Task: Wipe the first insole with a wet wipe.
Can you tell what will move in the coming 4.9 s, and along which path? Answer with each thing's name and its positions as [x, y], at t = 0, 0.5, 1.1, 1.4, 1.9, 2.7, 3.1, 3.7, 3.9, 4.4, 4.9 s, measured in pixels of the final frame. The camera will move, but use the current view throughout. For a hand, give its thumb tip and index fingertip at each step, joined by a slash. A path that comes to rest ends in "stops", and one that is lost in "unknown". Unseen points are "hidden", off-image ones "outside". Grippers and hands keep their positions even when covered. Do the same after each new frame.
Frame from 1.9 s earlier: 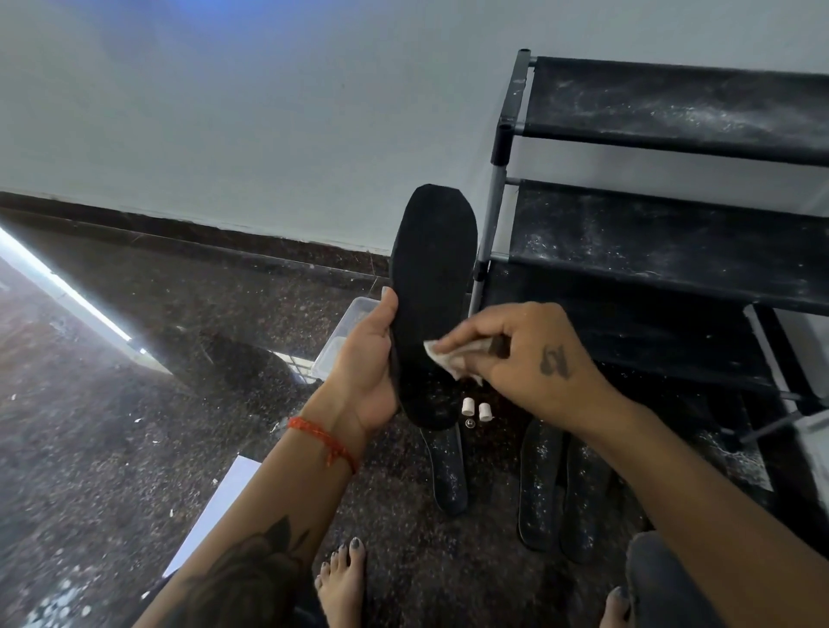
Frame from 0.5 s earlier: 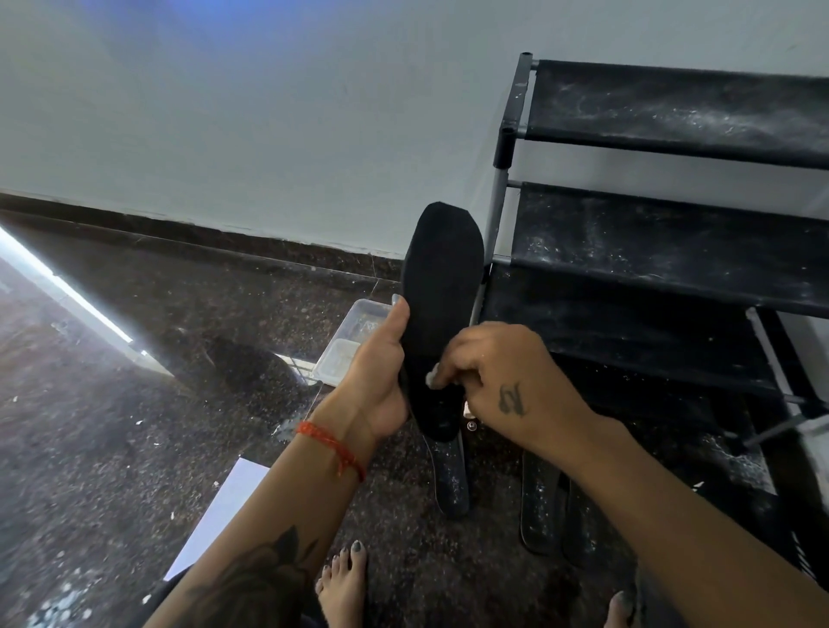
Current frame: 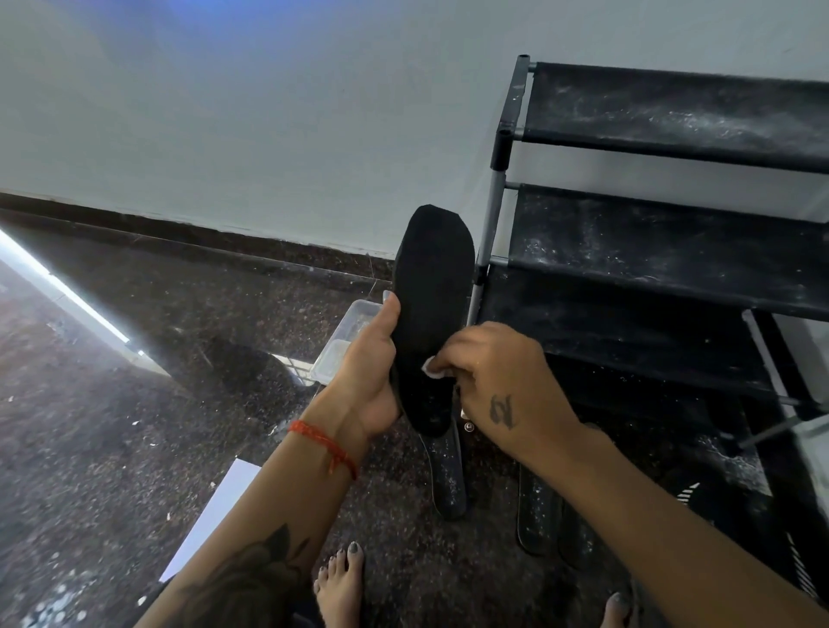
black insole: [431, 319] [438, 318] [427, 318] [431, 318] [426, 318] [426, 334] [413, 302] [414, 300] [418, 309] [420, 313] [420, 317]
crumpled white wet wipe: [433, 369] [413, 374] [456, 363] [467, 340] [470, 344] [448, 353] [466, 335] [430, 358] [427, 378] [430, 366] [432, 375]
left hand: [394, 293]/[451, 317] [398, 298]/[452, 319] [388, 294]/[446, 314] [395, 295]/[446, 312] [391, 295]/[442, 313] [399, 289]/[467, 311] [378, 282]/[458, 295] [377, 282]/[463, 298] [379, 287]/[453, 300] [386, 290]/[462, 310] [385, 291]/[457, 309]
right hand: [454, 374]/[430, 373] [430, 373]/[407, 373] [444, 366]/[438, 360] [461, 340]/[448, 330] [465, 339]/[444, 332] [443, 343]/[437, 333] [470, 339]/[458, 331] [438, 362]/[426, 355] [436, 386]/[418, 381] [453, 386]/[434, 375] [454, 394]/[434, 388]

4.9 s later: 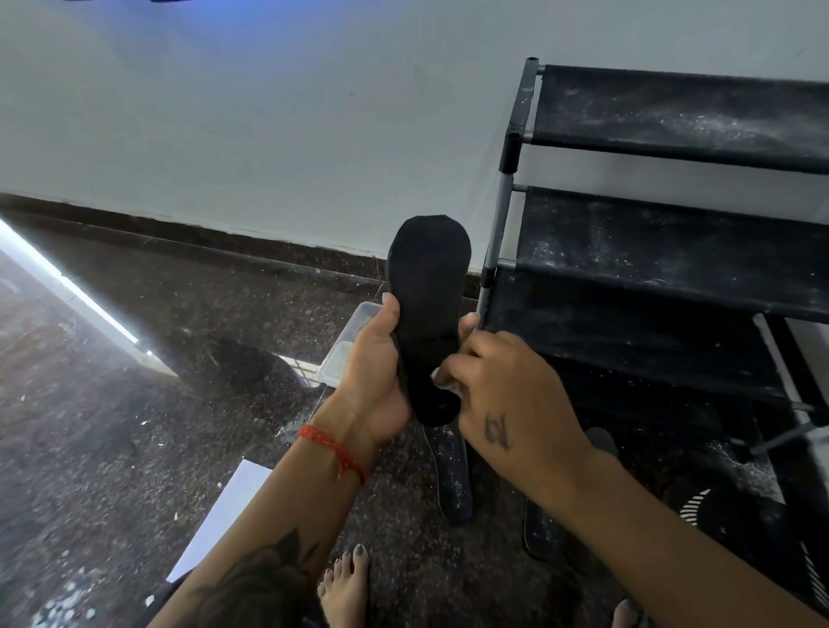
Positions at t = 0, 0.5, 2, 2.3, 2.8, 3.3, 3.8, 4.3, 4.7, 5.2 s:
black insole: [429, 320] [427, 320] [424, 319] [422, 311] [423, 314] [413, 305] [426, 310] [422, 309] [421, 307] [425, 324]
crumpled white wet wipe: [440, 378] [440, 377] [435, 394] [428, 404] [442, 398] [431, 400] [421, 413] [415, 413] [458, 363] [502, 317]
left hand: [393, 294]/[465, 312] [391, 293]/[463, 311] [390, 290]/[457, 299] [387, 287]/[459, 301] [386, 288]/[458, 299] [381, 283]/[454, 297] [390, 286]/[458, 303] [384, 285]/[455, 308] [388, 290]/[455, 306] [390, 306]/[447, 327]
right hand: [462, 397]/[443, 391] [461, 399]/[443, 393] [446, 401]/[428, 399] [419, 392]/[422, 389] [432, 392]/[431, 387] [426, 398]/[417, 393] [414, 400]/[404, 394] [412, 416]/[404, 416] [453, 370]/[447, 363] [491, 310]/[484, 295]

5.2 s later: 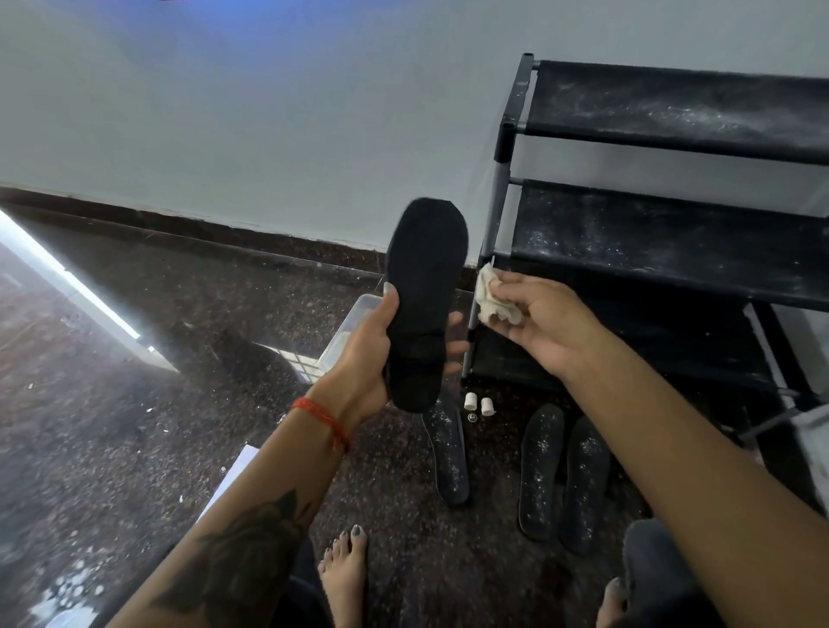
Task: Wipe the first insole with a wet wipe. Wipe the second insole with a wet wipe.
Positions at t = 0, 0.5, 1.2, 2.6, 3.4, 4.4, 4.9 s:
black insole: [422, 304] [407, 395] [390, 442] [402, 496] stops
black insole with white specks: [446, 445] [446, 445] [446, 445] [455, 434] [532, 461] [531, 384] [522, 385]
crumpled white wet wipe: [495, 297] [431, 364] [401, 449] [471, 445] [509, 420] [524, 314] [535, 298]
left hand: [389, 286]/[443, 306] [394, 371]/[395, 367] [385, 453]/[376, 454] [443, 455]/[449, 459] [453, 322]/[515, 350] [466, 304]/[533, 335] [467, 303]/[533, 335]
right hand: [485, 290]/[478, 275] [426, 360]/[420, 356] [400, 449]/[395, 446] [476, 438]/[472, 441] [494, 407]/[501, 413] [528, 310]/[511, 301] [544, 300]/[527, 275]

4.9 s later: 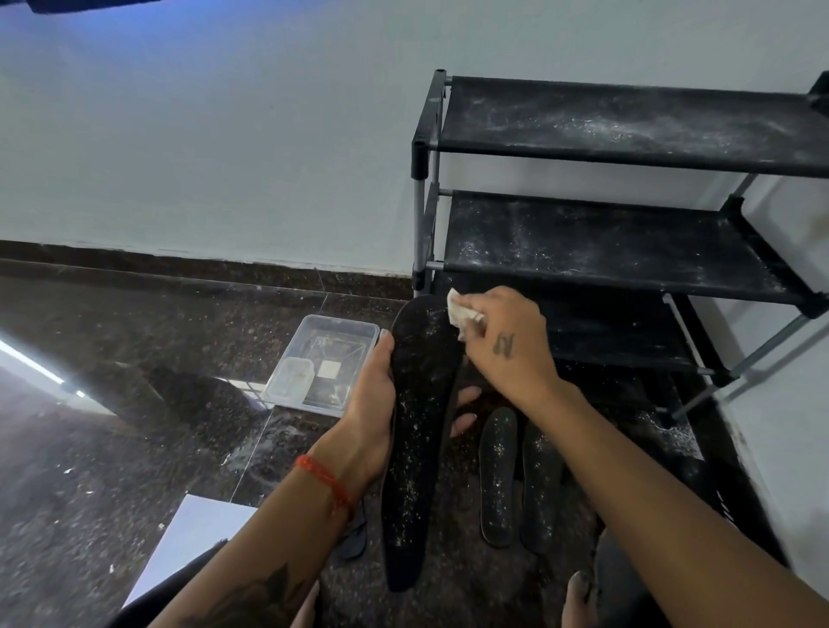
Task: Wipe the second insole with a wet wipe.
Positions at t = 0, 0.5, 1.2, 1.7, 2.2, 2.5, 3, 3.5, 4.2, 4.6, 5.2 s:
black insole with white specks: [418, 431] [419, 433] [413, 435] [404, 432] [402, 432] [400, 424] [399, 419] [400, 408] [403, 407] [396, 402] [398, 397]
crumpled white wet wipe: [462, 313] [450, 302] [409, 321] [404, 350] [399, 369] [403, 365] [403, 369] [401, 364] [408, 378] [385, 392] [404, 387]
left hand: [394, 327]/[462, 352] [400, 326]/[469, 359] [399, 330]/[457, 356] [377, 329]/[440, 356] [368, 327]/[434, 350] [369, 326]/[441, 348] [372, 326]/[435, 349] [367, 324]/[436, 348] [375, 325]/[433, 350] [364, 326]/[426, 349] [375, 329]/[431, 352]
right hand: [470, 316]/[453, 292] [457, 306]/[441, 279] [425, 323]/[405, 306] [406, 354]/[385, 327] [393, 370]/[386, 364] [396, 362]/[392, 352] [395, 368]/[393, 358] [399, 372]/[390, 356] [406, 379]/[402, 368] [378, 395]/[372, 381] [403, 389]/[394, 380]

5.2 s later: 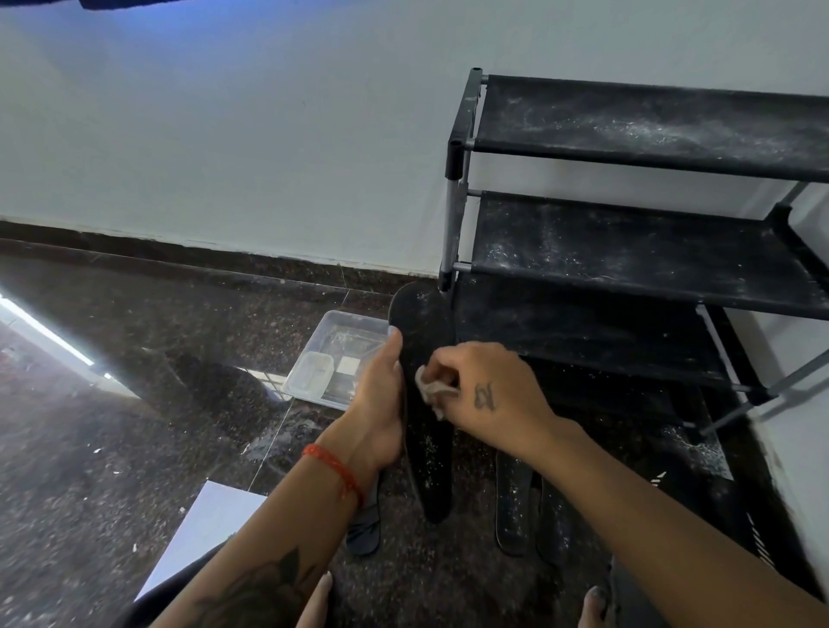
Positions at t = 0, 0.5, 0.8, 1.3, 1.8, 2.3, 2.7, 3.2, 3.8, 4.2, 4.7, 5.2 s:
black insole with white specks: [424, 400] [417, 393] [412, 388] [419, 374] [424, 377] [425, 371] [433, 378] [414, 366] [413, 360] [426, 361] [429, 361] [441, 360]
crumpled white wet wipe: [431, 390] [430, 401] [417, 428] [414, 437] [419, 435] [440, 376] [464, 374] [458, 387] [429, 393] [458, 363] [448, 374] [434, 396]
left hand: [403, 330]/[459, 356] [399, 333]/[454, 356] [394, 325]/[454, 353] [388, 318]/[460, 336] [391, 319]/[464, 338] [412, 326]/[476, 354] [427, 331]/[477, 357] [389, 325]/[455, 352] [392, 322]/[460, 338] [410, 322]/[469, 338] [408, 316]/[474, 338] [421, 323]/[475, 342]
right hand: [430, 392]/[421, 383] [423, 402]/[422, 391] [402, 424]/[399, 403] [403, 437]/[399, 419] [416, 432]/[402, 417] [434, 379]/[431, 367] [456, 380]/[450, 368] [459, 393]/[444, 376] [427, 413]/[431, 392] [462, 375]/[453, 365] [445, 373]/[442, 360] [422, 388]/[426, 377]

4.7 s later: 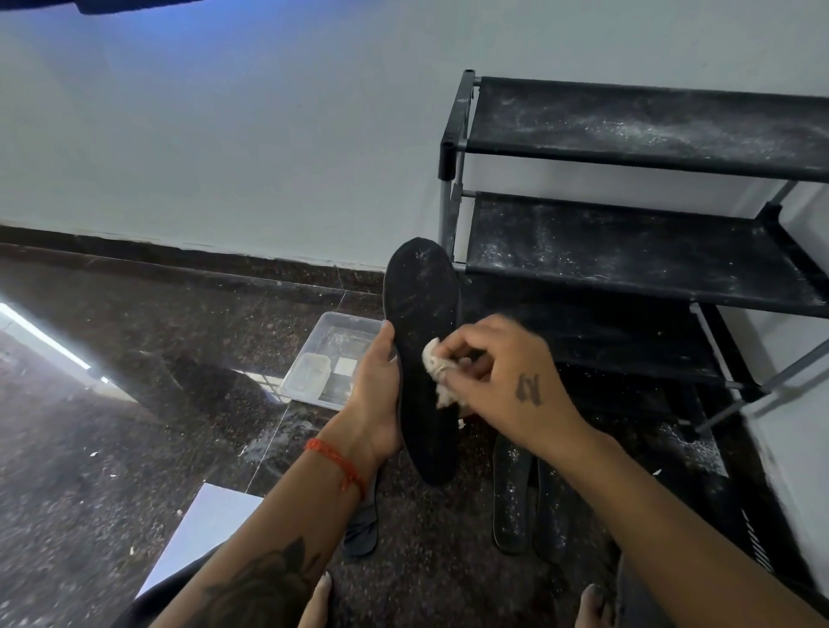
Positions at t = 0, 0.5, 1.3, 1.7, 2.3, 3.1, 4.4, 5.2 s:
black insole with white specks: [424, 360] [435, 358] [441, 365] [437, 369] [441, 363] [442, 370] [444, 390] [433, 409]
crumpled white wet wipe: [442, 372] [427, 393] [453, 353] [435, 375] [472, 347] [417, 380] [470, 330] [417, 374]
left hand: [402, 315]/[468, 336] [415, 322]/[469, 341] [419, 321]/[487, 349] [413, 322]/[474, 345] [413, 316]/[486, 338] [416, 319]/[465, 352] [423, 327]/[476, 333] [400, 318]/[466, 360]
right hand: [439, 371]/[436, 359] [416, 386]/[419, 375] [462, 361]/[447, 353] [438, 381]/[431, 378] [480, 349]/[469, 343] [430, 391]/[411, 391] [484, 338]/[465, 328] [427, 378]/[417, 381]

